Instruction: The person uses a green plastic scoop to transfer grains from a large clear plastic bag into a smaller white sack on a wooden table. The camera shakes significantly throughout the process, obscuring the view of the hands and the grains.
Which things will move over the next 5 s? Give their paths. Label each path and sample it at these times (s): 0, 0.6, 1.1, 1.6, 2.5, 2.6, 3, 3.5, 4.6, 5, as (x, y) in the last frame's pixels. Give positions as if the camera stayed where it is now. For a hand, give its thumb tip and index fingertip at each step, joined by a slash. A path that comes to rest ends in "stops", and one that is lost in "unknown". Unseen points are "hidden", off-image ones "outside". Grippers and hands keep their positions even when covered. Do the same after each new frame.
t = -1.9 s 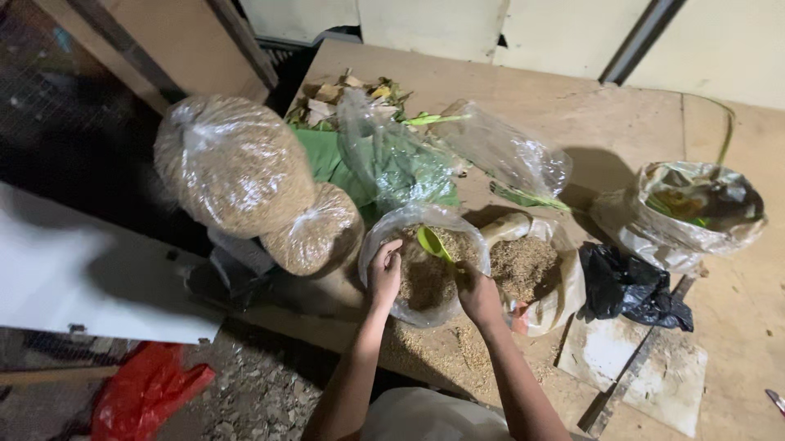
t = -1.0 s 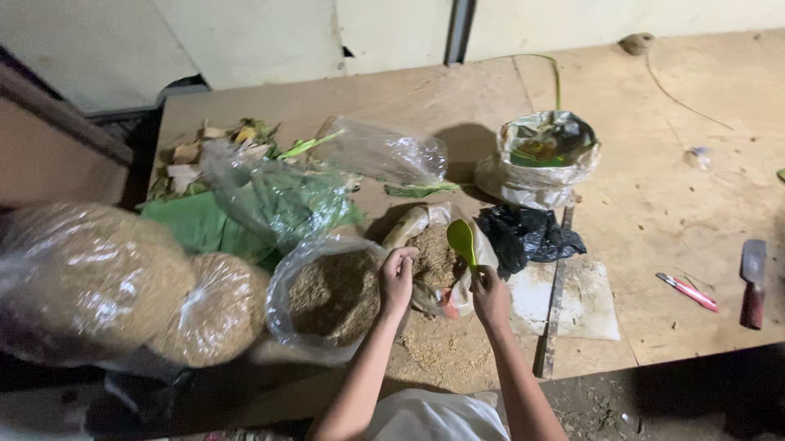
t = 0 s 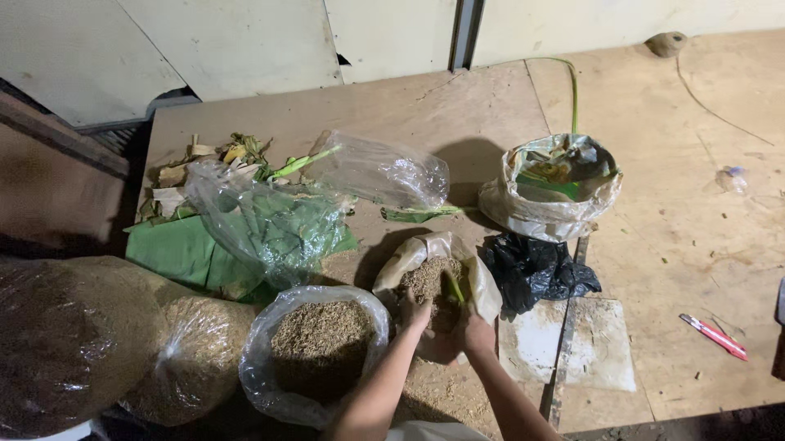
green plastic scoop: (454, 288) (447, 302) (455, 337) (455, 361) (438, 349) (417, 348) (313, 359) (318, 345) (463, 351) (457, 356)
left hand: (432, 297)/(408, 281) (432, 303)/(415, 282) (439, 337)/(431, 319) (434, 360)/(429, 343) (395, 338)/(401, 325) (369, 336)/(377, 329) (240, 369)/(249, 361) (264, 370)/(268, 364) (433, 372)/(411, 339) (432, 379)/(416, 343)
right hand: (464, 310)/(468, 313) (458, 317)/(456, 316) (459, 347)/(460, 344) (465, 369)/(461, 374) (451, 367)/(443, 376) (432, 365)/(427, 379) (332, 380)/(337, 375) (342, 384)/(345, 373) (472, 383)/(478, 390) (463, 376)/(466, 374)

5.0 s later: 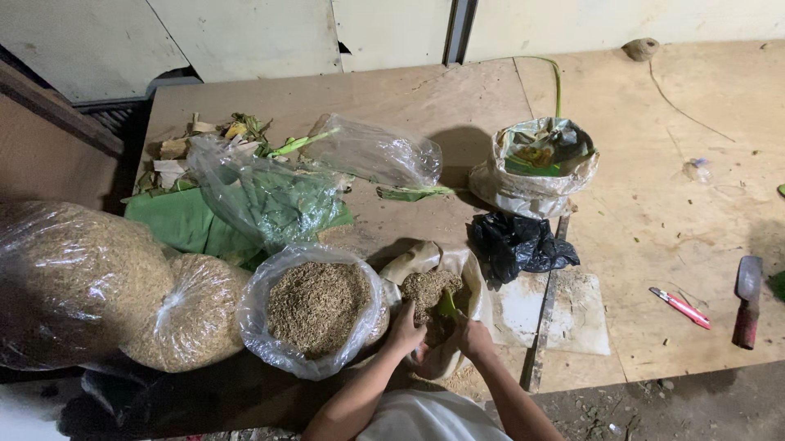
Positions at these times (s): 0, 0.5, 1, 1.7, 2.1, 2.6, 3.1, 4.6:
green plastic scoop: (448, 305) (441, 312) (448, 313) (443, 293) (370, 285) (310, 294) (334, 281) (454, 325)
left hand: (426, 324)/(411, 294) (428, 327)/(417, 298) (438, 321)/(436, 293) (413, 309)/(415, 285) (320, 315)/(316, 296) (259, 341)/(253, 323) (297, 315)/(296, 296) (439, 326)/(424, 303)
right hand: (454, 322)/(456, 322) (452, 321)/(447, 312) (459, 325)/(453, 314) (457, 316)/(452, 303) (390, 308)/(381, 293) (335, 320)/(331, 312) (366, 327)/(353, 299) (461, 334)/(455, 329)

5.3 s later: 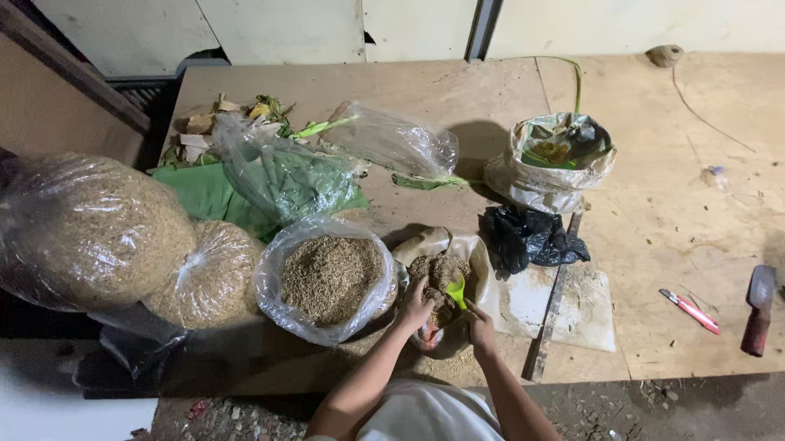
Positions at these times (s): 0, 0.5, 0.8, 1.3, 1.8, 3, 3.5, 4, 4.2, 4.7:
green plastic scoop: (455, 290) (448, 263) (394, 249) (329, 262) (392, 244) (442, 300) (441, 301) (452, 276) (436, 257) (346, 257)
left hand: (430, 301)/(424, 275) (424, 273)/(422, 251) (353, 264)/(351, 246) (288, 286)/(276, 267) (348, 272)/(354, 262) (417, 301)/(405, 280) (423, 304)/(418, 283) (428, 285)/(430, 263) (407, 269)/(406, 247) (295, 281)/(283, 259)
right hand: (468, 312)/(464, 297) (460, 286)/(456, 270) (413, 275)/(407, 261) (350, 289)/(348, 282) (409, 288)/(408, 265) (443, 304)/(447, 329) (448, 309)/(440, 314) (462, 295)/(453, 297) (449, 277)/(439, 283) (365, 275)/(359, 285)

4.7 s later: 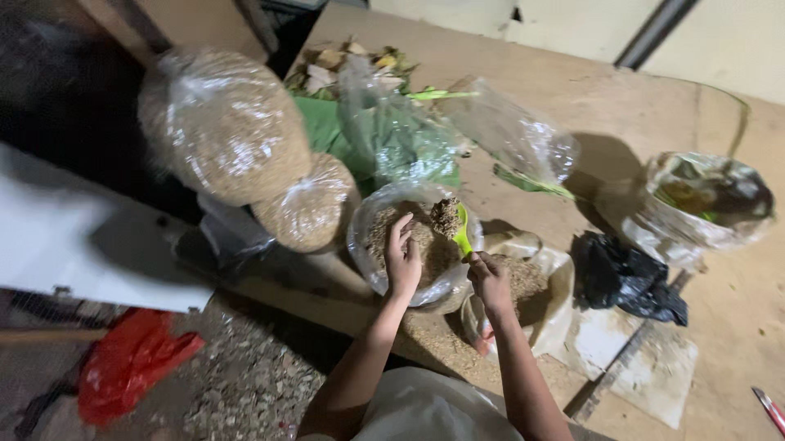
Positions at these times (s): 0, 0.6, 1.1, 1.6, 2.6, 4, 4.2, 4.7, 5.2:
green plastic scoop: (460, 233) (434, 228) (452, 237) (540, 254) (547, 290) (585, 265) (566, 267) (559, 292) (523, 294)
small white sack of grains: (520, 295) (520, 295) (520, 295) (520, 295) (522, 293) (558, 268) (557, 276) (549, 289) (538, 301)
left hand: (413, 240)/(410, 215) (401, 244)/(398, 220) (434, 237)/(424, 218) (513, 263)/(513, 246) (512, 267)/(489, 236) (549, 229)/(540, 236) (542, 241)/(536, 250) (550, 239)/(543, 228) (512, 300)/(510, 270)
right hand: (473, 256)/(464, 264) (453, 256)/(454, 249) (468, 271)/(469, 263) (536, 293)/(540, 287) (562, 316)/(560, 314) (603, 308)/(602, 285) (575, 311)/(577, 286) (568, 326)/(565, 315) (531, 328)/(528, 327)

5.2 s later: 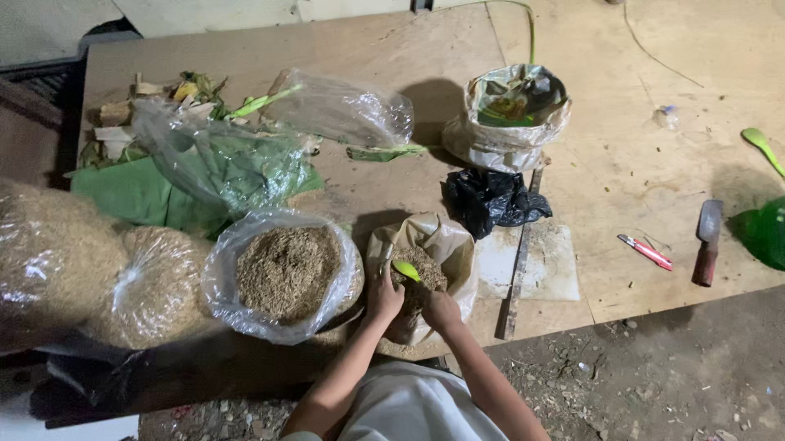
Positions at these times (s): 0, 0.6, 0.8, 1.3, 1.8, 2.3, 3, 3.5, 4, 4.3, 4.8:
green plastic scoop: (410, 272) (422, 280) (417, 290) (438, 282) (391, 264) (278, 275) (267, 286) (411, 261) (428, 287) (425, 290) (412, 301)
left hand: (400, 285)/(386, 257) (394, 282)/(375, 260) (393, 291)/(379, 265) (388, 296)/(385, 277) (326, 279)/(341, 275) (219, 319)/(227, 312) (235, 303)/(246, 298) (388, 283)/(388, 278) (384, 291)/(366, 277) (381, 299)/(367, 281) (399, 300)/(392, 278)
right hand: (428, 299)/(426, 299) (435, 294)/(434, 296) (430, 297)/(428, 292) (446, 303)/(448, 292) (409, 283)/(401, 293) (309, 302)/(305, 287) (300, 309)/(292, 295) (423, 290)/(422, 273) (438, 308)/(437, 297) (434, 313)/(433, 299) (418, 307)/(411, 295)

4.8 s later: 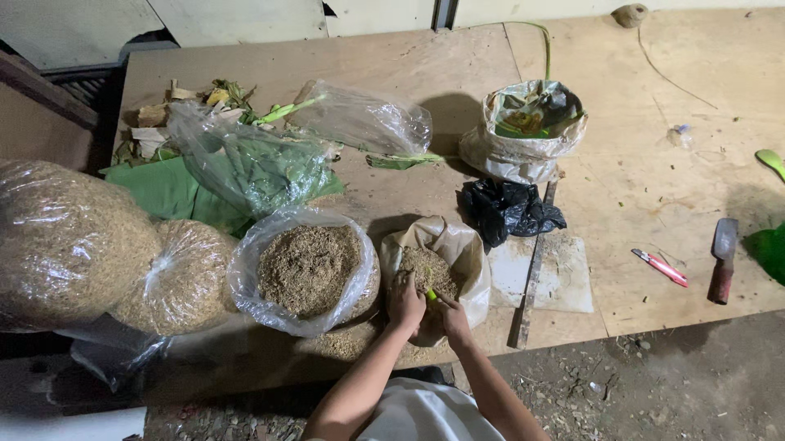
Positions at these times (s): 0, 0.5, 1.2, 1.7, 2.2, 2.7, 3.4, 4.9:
green plastic scoop: (430, 294) (443, 281) (437, 284) (452, 279) (448, 255) (340, 244) (338, 231) (436, 291)
left hand: (418, 291)/(412, 270) (422, 293)/(415, 269) (433, 302)/(429, 275) (435, 291)/(437, 270) (420, 264)/(426, 254) (288, 277)/(292, 268) (291, 283)/(296, 274) (423, 326)/(422, 292)
right hand: (436, 300)/(429, 288) (455, 303)/(452, 288) (442, 296)/(440, 288) (459, 296)/(457, 287) (460, 277)/(459, 264) (365, 271)/(357, 255) (365, 275)/(362, 248) (450, 315)/(444, 302)

